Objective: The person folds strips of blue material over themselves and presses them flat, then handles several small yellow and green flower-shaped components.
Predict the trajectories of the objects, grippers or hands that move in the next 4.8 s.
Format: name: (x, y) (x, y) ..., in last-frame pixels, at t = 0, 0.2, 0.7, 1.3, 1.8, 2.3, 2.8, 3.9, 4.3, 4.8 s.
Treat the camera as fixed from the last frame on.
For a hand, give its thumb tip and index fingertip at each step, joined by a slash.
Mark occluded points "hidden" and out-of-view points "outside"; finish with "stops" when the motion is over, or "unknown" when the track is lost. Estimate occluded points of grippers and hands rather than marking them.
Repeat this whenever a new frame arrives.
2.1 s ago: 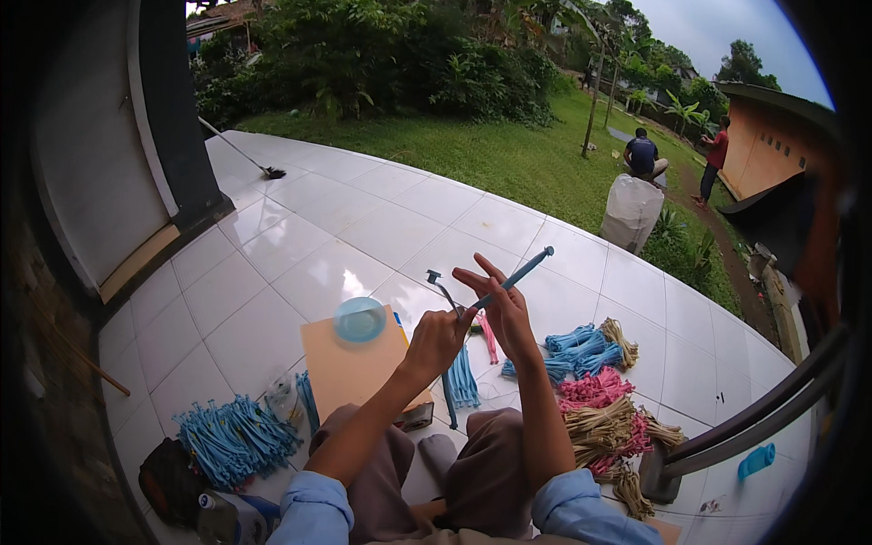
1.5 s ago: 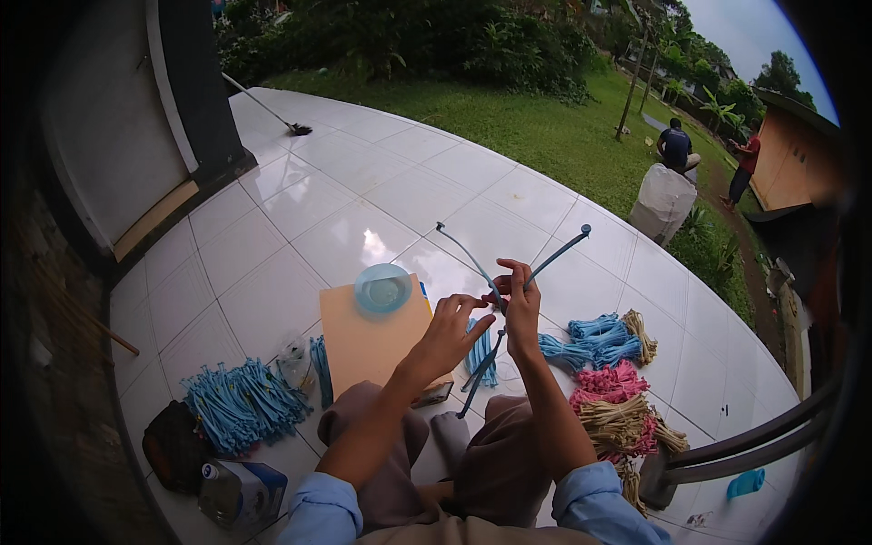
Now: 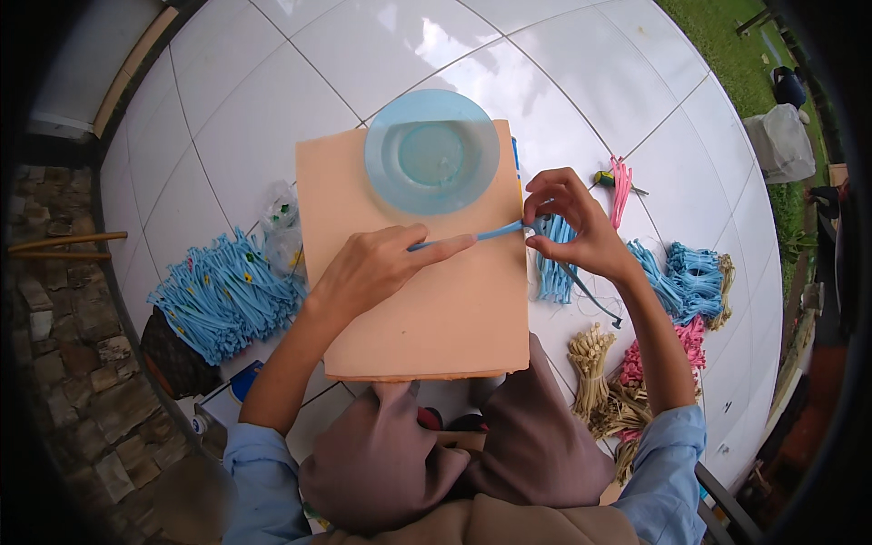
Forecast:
light blue sandal straps: (501, 232) (496, 226) (494, 226) (495, 227) (485, 227) (482, 228) (480, 228) (481, 229) (487, 225) (587, 300)
right hand: (532, 244)/(528, 194) (525, 247)/(528, 195) (523, 247)/(536, 201) (517, 260)/(538, 224) (533, 254)/(488, 228) (532, 253)/(494, 226) (532, 251)/(495, 228) (532, 254)/(495, 226) (523, 244)/(511, 213) (597, 306)/(643, 236)

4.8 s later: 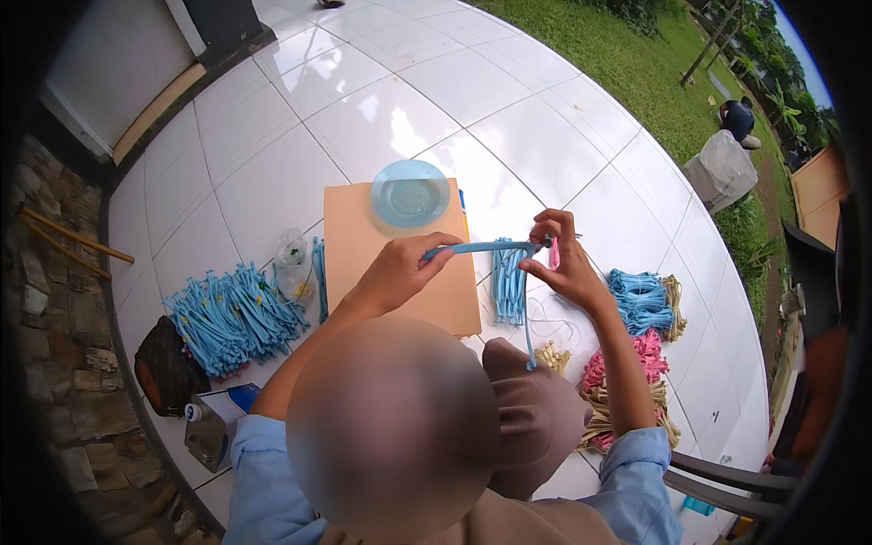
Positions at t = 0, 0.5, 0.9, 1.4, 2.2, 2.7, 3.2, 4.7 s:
light blue sandal straps: (501, 247) (350, 340) (195, 213) (322, 266) (315, 265) hidden hidden hidden
clear plastic bag of yellow flowers: (296, 282) (296, 282) (296, 282) (296, 282) (280, 269) (234, 225) (394, 264) (376, 312)
left hand: (448, 252)/(457, 241) (128, 324)/(195, 153) (224, 230)/(226, 199) (332, 296)/(330, 278) (277, 271)/(270, 257) (254, 203)/(256, 180) (395, 250)/(382, 221) (425, 244)/(423, 228)
right hand: (517, 264)/(540, 218) (358, 106)/outside (187, 162)/(195, 114) (339, 292)/(351, 271) (293, 273)/(294, 240) (288, 203)/(319, 106) (413, 261)/(400, 216) (432, 241)/(450, 186)

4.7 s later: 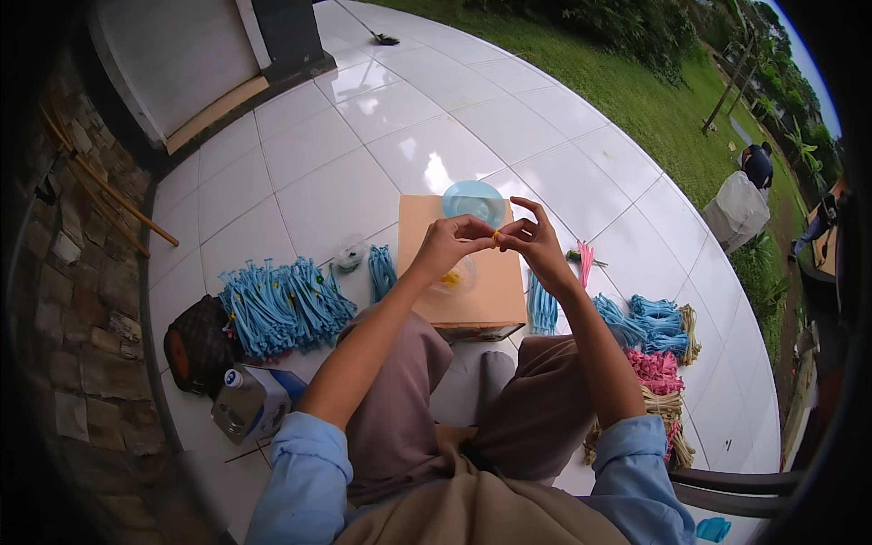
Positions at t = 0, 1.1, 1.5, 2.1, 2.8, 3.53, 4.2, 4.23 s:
small yellow flower: (497, 237) (504, 278) stops
small yellow flower: hidden (491, 254) (497, 232) (505, 197) (489, 270) stops
small yellow flower: hidden hidden hidden (522, 212) (504, 268) stops
left hand: (490, 243)/(488, 232) (489, 246)/(490, 243) (491, 225)/(491, 218) (502, 196)/(503, 193) (493, 227)/(491, 223) (442, 272)/(439, 244) (432, 270)/(433, 248) (433, 264)/(432, 242)
right hand: (498, 239)/(511, 201) (512, 268)/(508, 242) (495, 233)/(503, 203) (525, 214)/(542, 189) (514, 235)/(515, 217) (450, 265)/(448, 239) (451, 244)/(456, 212) (455, 243)/(461, 210)

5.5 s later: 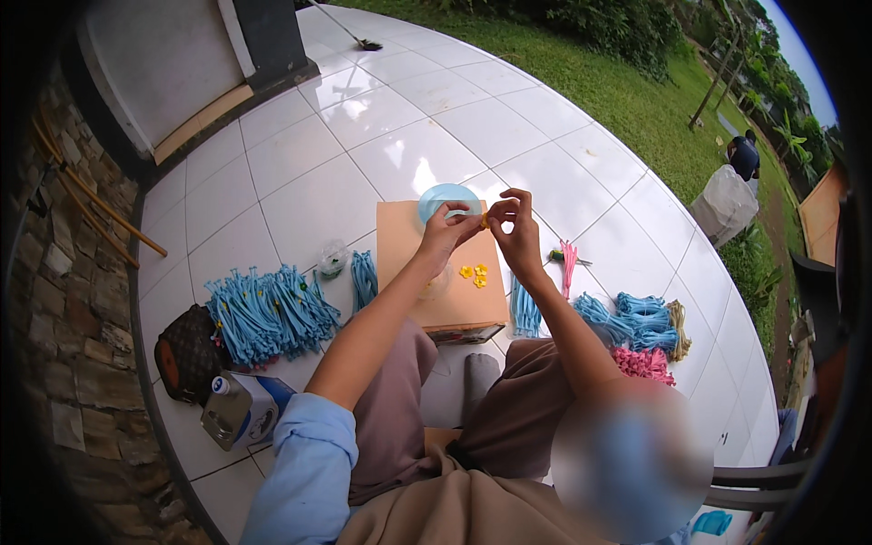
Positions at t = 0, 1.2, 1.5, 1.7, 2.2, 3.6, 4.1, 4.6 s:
clear plastic bag of yellow flowers: (437, 279) (437, 279) (437, 279) (437, 279) (423, 267) (345, 311) (338, 294) (338, 294)
clear plastic bag of green flowers: (332, 259) (332, 259) (332, 259) (332, 259) (332, 259) (332, 259) (332, 259) (310, 252)
small yellow flower: (485, 221) (486, 237) (486, 237) (507, 243) (474, 262) hidden hidden hidden
small yellow flower: hidden (479, 238) (478, 239) (459, 243) (463, 261) hidden hidden hidden
left hand: (477, 218)/(468, 206) (476, 231)/(464, 226) (470, 237)/(459, 233) (457, 238)/(448, 234) (454, 244)/(456, 244) (343, 318)/(331, 299) (325, 274)/(317, 258) (311, 267)/(307, 257)
right hand: (492, 217)/(505, 195) (491, 232)/(499, 214) (491, 229)/(501, 212) (514, 236)/(521, 218) (484, 247)/(478, 229) (363, 318)/(377, 294) (353, 274)/(359, 258) (321, 271)/(334, 251)

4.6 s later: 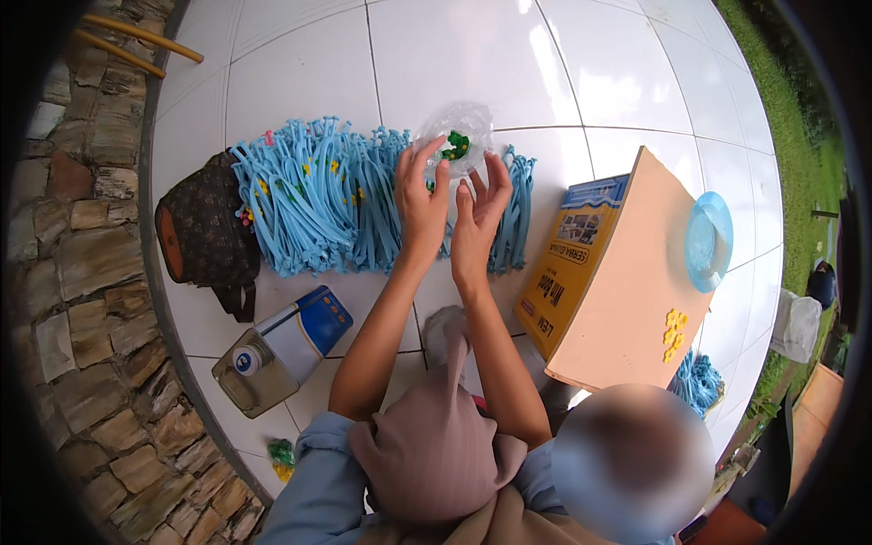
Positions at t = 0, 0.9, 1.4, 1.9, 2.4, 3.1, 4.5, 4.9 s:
clear plastic bag of green flowers: (455, 140) (657, 327) (645, 298) (656, 311) (657, 311) (673, 386) stops
small green flower: hidden hidden hidden hidden (693, 322) (694, 307) (710, 327) (679, 344)
left hand: (445, 164)/(443, 143) (623, 290)/(634, 268) (621, 261)/(608, 211) (638, 224)/(627, 209) (645, 237)/(620, 203) (675, 265)/(660, 242) (687, 291)/(692, 266) (663, 279)/(667, 262)
right hand: (465, 186)/(498, 156) (698, 307)/(712, 286) (649, 275)/(667, 253) (641, 276)/(680, 242) (669, 283)/(710, 253) (672, 280)/(720, 250) (701, 301)/(723, 255) (674, 315)/(696, 286)

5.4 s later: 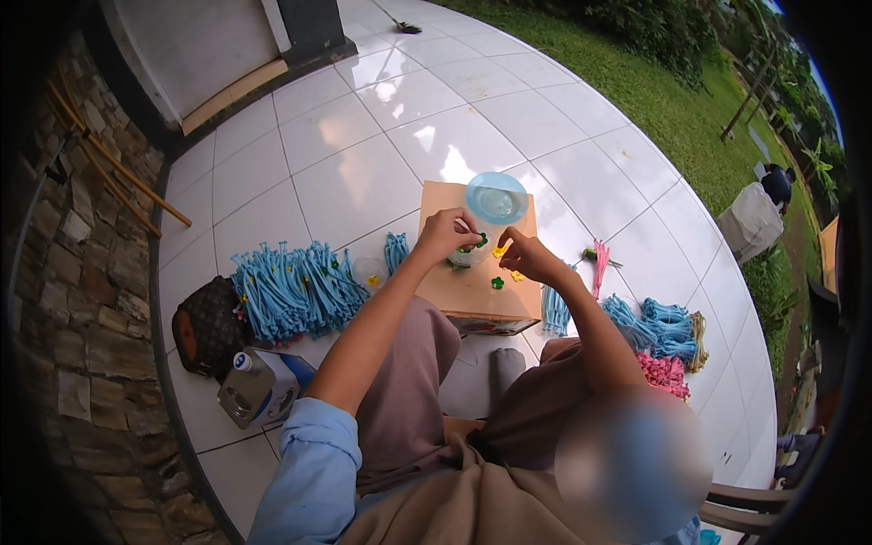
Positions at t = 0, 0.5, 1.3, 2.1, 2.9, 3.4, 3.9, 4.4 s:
small green flower: (481, 240) (503, 231) (503, 243) (491, 268) stops
small green flower: hidden (506, 231) (525, 233) (500, 280) stops
small green flower: hidden hidden hidden hidden (467, 238) (484, 219) (489, 226) (491, 227)
left hand: (476, 237)/(474, 229) (496, 238)/(495, 222) (497, 239)/(483, 225) (478, 226)/(476, 224) (459, 244)/(458, 228) (483, 228)/(481, 214) (484, 232)/(485, 219) (467, 233)/(468, 220)
right hand: (504, 265)/(504, 244) (507, 228)/(515, 207) (526, 228)/(536, 207) (513, 242)/(515, 226) (472, 233)/(476, 212) (490, 222)/(503, 200) (495, 224)/(505, 207) (496, 225)/(510, 207)

